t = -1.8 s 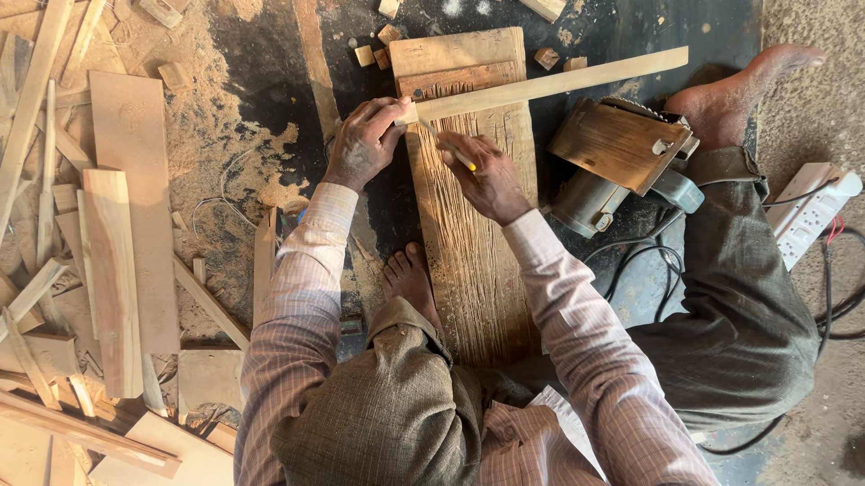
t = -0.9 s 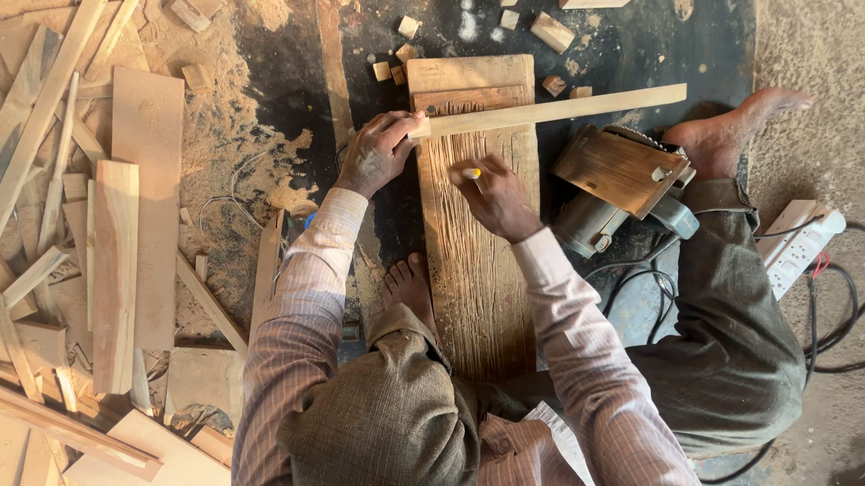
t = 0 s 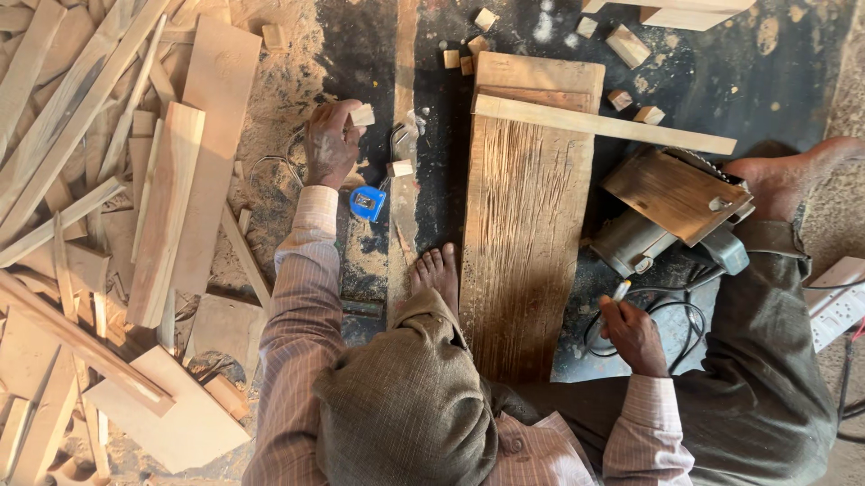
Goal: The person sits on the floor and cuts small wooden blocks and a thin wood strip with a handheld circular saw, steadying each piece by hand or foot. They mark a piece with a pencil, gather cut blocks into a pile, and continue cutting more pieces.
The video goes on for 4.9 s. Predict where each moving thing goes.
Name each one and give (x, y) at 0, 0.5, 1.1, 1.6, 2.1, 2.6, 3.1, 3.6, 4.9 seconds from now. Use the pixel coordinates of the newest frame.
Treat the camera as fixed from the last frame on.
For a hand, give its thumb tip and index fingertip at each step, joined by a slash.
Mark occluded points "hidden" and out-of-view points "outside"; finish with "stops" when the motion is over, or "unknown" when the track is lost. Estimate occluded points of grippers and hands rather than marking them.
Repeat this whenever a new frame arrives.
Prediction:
thin wood strip: (604, 126) (604, 126) (604, 126) (599, 127) (590, 123) (584, 123) (574, 120) (569, 120) (562, 120)
yellow-ended pencil: (616, 296) (631, 303) (630, 321) (630, 321) (630, 321) hidden hidden hidden hidden
handheld circular saw: (672, 212) (672, 212) (672, 212) (672, 213) (661, 215) (539, 212) (445, 177) (428, 182) (430, 181)
small wooden block: (400, 167) (404, 169) (360, 157) stops
left hand: (359, 128)/(356, 103) (404, 182)/(400, 158) (425, 110)/(411, 89) (468, 105)/(470, 91) (456, 108)/(458, 99) (462, 106)/(460, 97) (466, 100)/(467, 93) stops
right hand: (604, 299)/(604, 322) (616, 309)/(616, 329) (664, 310)/(688, 303) (752, 246)/(715, 231) (723, 239)/(700, 231) (606, 224)/(612, 200) (530, 181)/(536, 172) (529, 175)/(535, 174) (529, 166)/(536, 174)

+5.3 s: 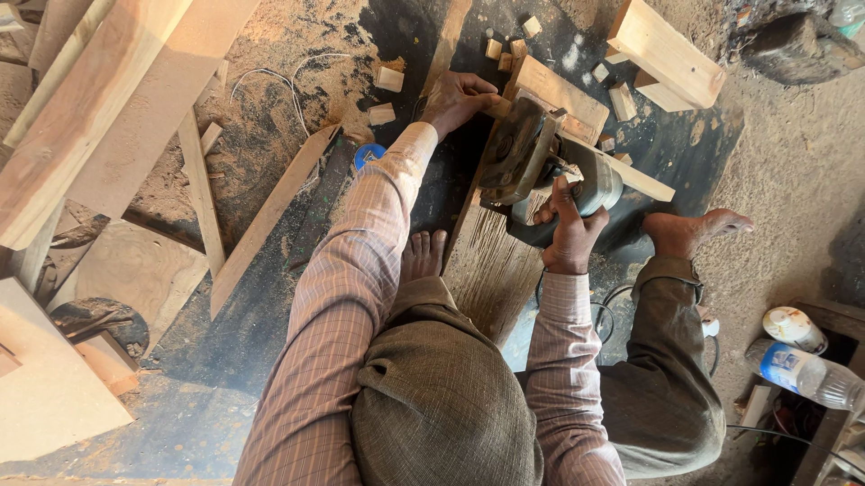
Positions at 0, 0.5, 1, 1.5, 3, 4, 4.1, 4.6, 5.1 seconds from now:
thin wood strip: (587, 149) (586, 149) (586, 148) (598, 157) (662, 167) (662, 167) (662, 167) (675, 172) (680, 180)
handheld circular saw: (545, 167) (543, 167) (543, 165) (545, 161) (570, 163) (619, 274) (615, 277) (608, 277) (620, 280)
small wooden block: hidden hidden hidden (498, 105) (475, 76) (467, 113) (493, 114) (509, 129) (505, 132)
left hand: (501, 96)/(497, 91) (504, 96)/(497, 92) (503, 95)/(498, 90) (504, 94)/(498, 88) (475, 68)/(469, 59) (462, 125)/(471, 103) (489, 120)/(501, 102) (502, 135)/(517, 118) (498, 138)/(513, 118)
right hand: (561, 181)/(564, 190) (561, 182)/(563, 191) (560, 179)/(562, 189) (562, 174)/(563, 184) (600, 174)/(604, 170) (670, 304)/(647, 297) (664, 306)/(642, 298) (657, 309)/(643, 306) (664, 308)/(653, 303)

